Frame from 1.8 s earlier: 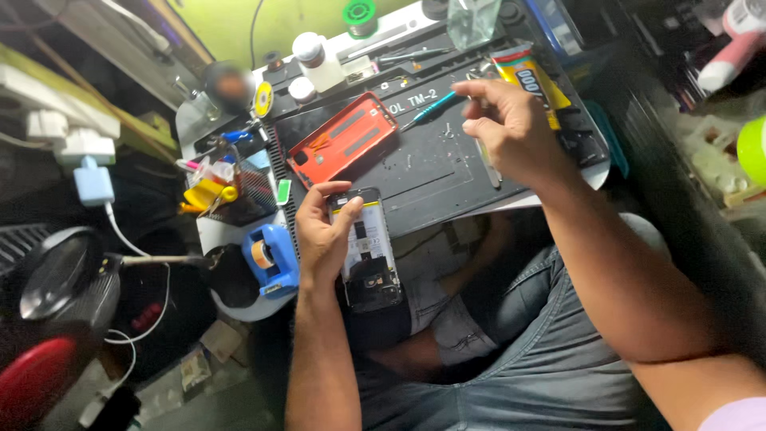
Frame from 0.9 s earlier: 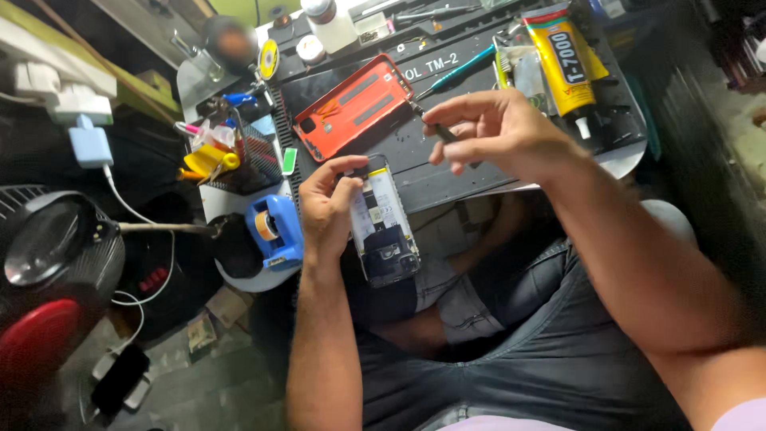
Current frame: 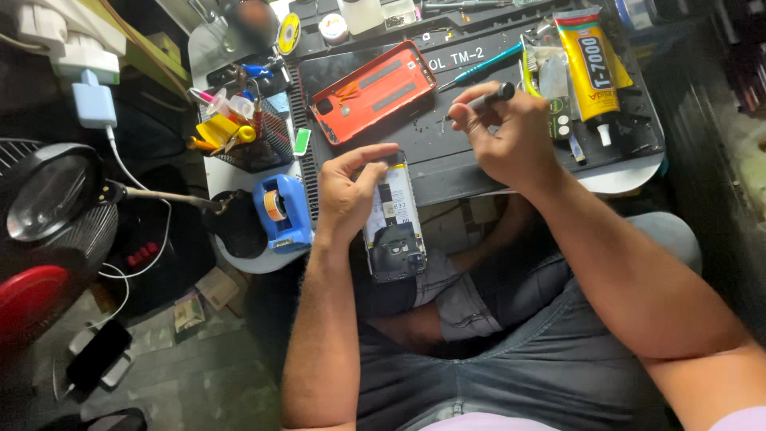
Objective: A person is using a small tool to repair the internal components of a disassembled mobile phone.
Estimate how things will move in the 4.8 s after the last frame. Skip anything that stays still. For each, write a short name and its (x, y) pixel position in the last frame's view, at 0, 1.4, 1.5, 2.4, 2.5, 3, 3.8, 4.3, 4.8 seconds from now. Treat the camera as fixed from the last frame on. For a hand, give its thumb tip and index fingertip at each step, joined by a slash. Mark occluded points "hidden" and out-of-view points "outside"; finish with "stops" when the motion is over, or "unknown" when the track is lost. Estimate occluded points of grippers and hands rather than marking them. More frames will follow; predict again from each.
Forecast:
opened smartphone with exposed battery: (393, 217) (410, 216) (410, 216) (404, 222) stops
dark grey precision screwdriver: (481, 103) (459, 120) (459, 121) (453, 135) (456, 133) (463, 130) (443, 133) (431, 141) (430, 140)
left hand: (386, 166)/(399, 148) (408, 159)/(413, 149) (408, 158)/(412, 153) (401, 163)/(407, 162) (404, 163)/(409, 160) (406, 167)/(411, 156) (406, 173)/(412, 159) stops
right hand: (450, 109)/(453, 108) (449, 110)/(440, 126) (447, 111)/(438, 128) (433, 144)/(429, 142) (438, 139)/(434, 138) (444, 128)/(444, 128) (425, 146)/(436, 107) (425, 138)/(431, 126) (419, 134)/(435, 125)

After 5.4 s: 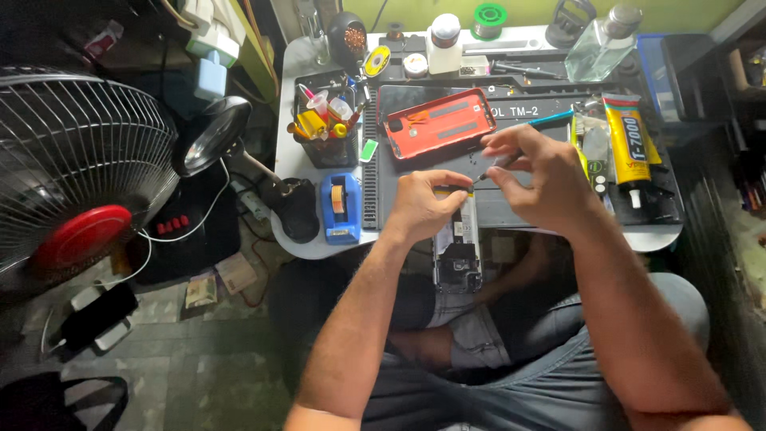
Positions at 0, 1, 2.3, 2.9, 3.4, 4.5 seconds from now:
dark grey precision screwdriver: (499, 166) (503, 166) (526, 147) (518, 159) (522, 161) (526, 163)
right hand: (490, 169)/(496, 154) (491, 162)/(504, 144) (520, 143)/(538, 121) (510, 149)/(525, 133) (511, 154)/(532, 131) (511, 171)/(528, 131)

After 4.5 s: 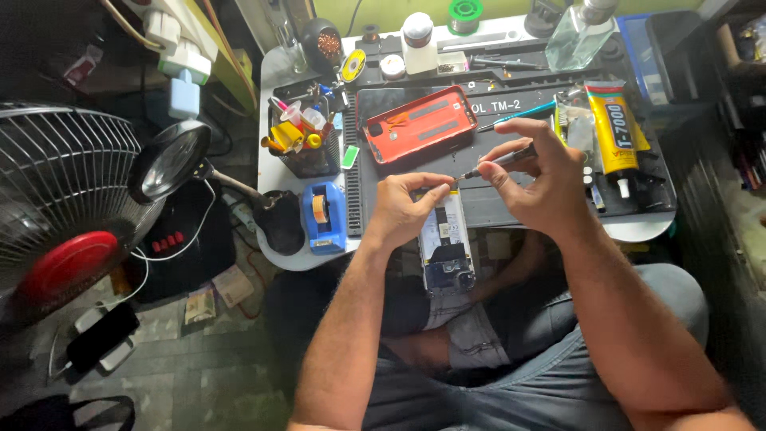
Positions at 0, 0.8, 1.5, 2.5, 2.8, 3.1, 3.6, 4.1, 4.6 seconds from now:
right hand: (484, 172)/(497, 130) (481, 171)/(487, 133) (478, 178)/(475, 153) (474, 171)/(482, 154) (473, 169)/(487, 155) (475, 170)/(487, 151) (479, 169)/(493, 148) stops

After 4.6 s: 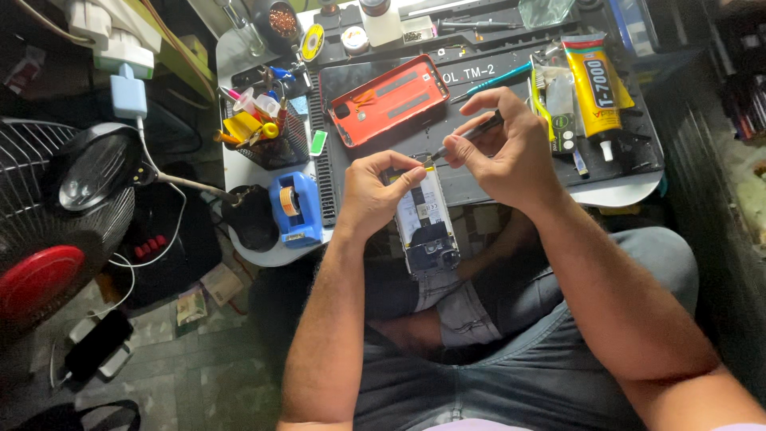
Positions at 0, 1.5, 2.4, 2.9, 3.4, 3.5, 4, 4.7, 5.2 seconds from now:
dark grey precision screwdriver: (464, 139) (465, 143) (450, 146) (440, 145) (423, 141) (417, 141) (412, 126) stops
left hand: (426, 169)/(423, 163) (434, 180)/(427, 163) (423, 186)/(413, 141) (422, 186)/(412, 139) (422, 183)/(413, 136) (418, 184)/(410, 139) (406, 183)/(404, 142) (403, 174)/(404, 135) (400, 174)/(403, 135)
right hand: (448, 140)/(461, 116) (447, 148)/(462, 118) (428, 147)/(441, 119) (419, 147)/(430, 119) (411, 148)/(406, 125) (403, 139)/(408, 125) (398, 134)/(404, 120) (396, 132)/(415, 122) (398, 137)/(418, 127)

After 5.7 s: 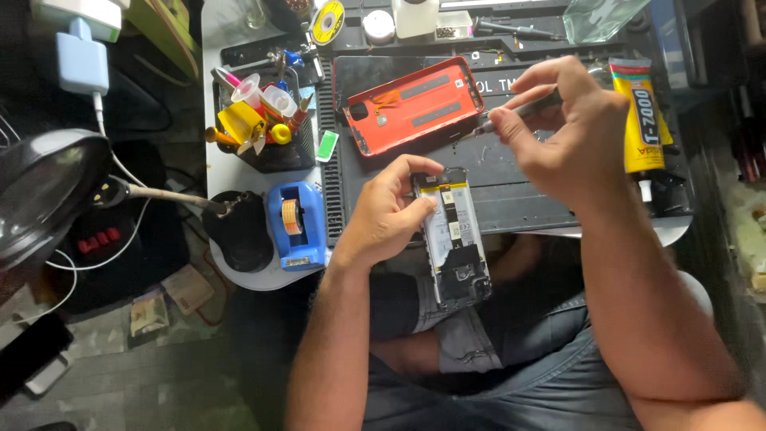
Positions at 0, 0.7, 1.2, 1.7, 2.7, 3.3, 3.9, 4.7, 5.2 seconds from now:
dark grey precision screwdriver: (509, 117) (503, 132) (496, 139) (495, 148) (497, 155) (506, 149) (491, 151) (483, 155) (481, 155)
left hand: (427, 203)/(442, 174) (435, 191)/(448, 169) (437, 182)/(441, 188) (436, 182)/(439, 190) (433, 180)/(437, 189) (438, 202)/(453, 172) (439, 199)/(447, 161) (449, 196)/(450, 166) (444, 197)/(440, 159)
right hand: (491, 111)/(516, 90) (482, 125)/(505, 100) (473, 135)/(493, 112) (465, 153)/(487, 125) (466, 166)/(487, 139) (471, 155)/(496, 126) (462, 153)/(481, 130) (461, 157)/(483, 146) (457, 159)/(483, 141)

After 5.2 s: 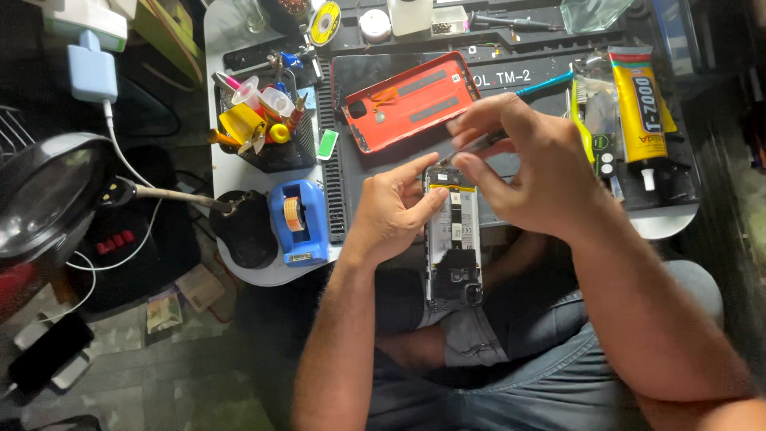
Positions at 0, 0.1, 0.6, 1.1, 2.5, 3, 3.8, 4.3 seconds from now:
dark grey precision screwdriver: (474, 148) (476, 150) (478, 147) (476, 146) (499, 128) (494, 135) (495, 145) (497, 146)
left hand: (442, 191)/(438, 154) (443, 192)/(443, 156) (446, 195)/(446, 160) (445, 195)/(448, 160) (448, 189)/(450, 177) stops
right hand: (451, 153)/(475, 134) (467, 156)/(462, 140) (464, 158)/(469, 137) (461, 156)/(464, 129) (477, 122)/(497, 88) (471, 135)/(491, 97) (466, 154)/(482, 110) (466, 152)/(485, 115)

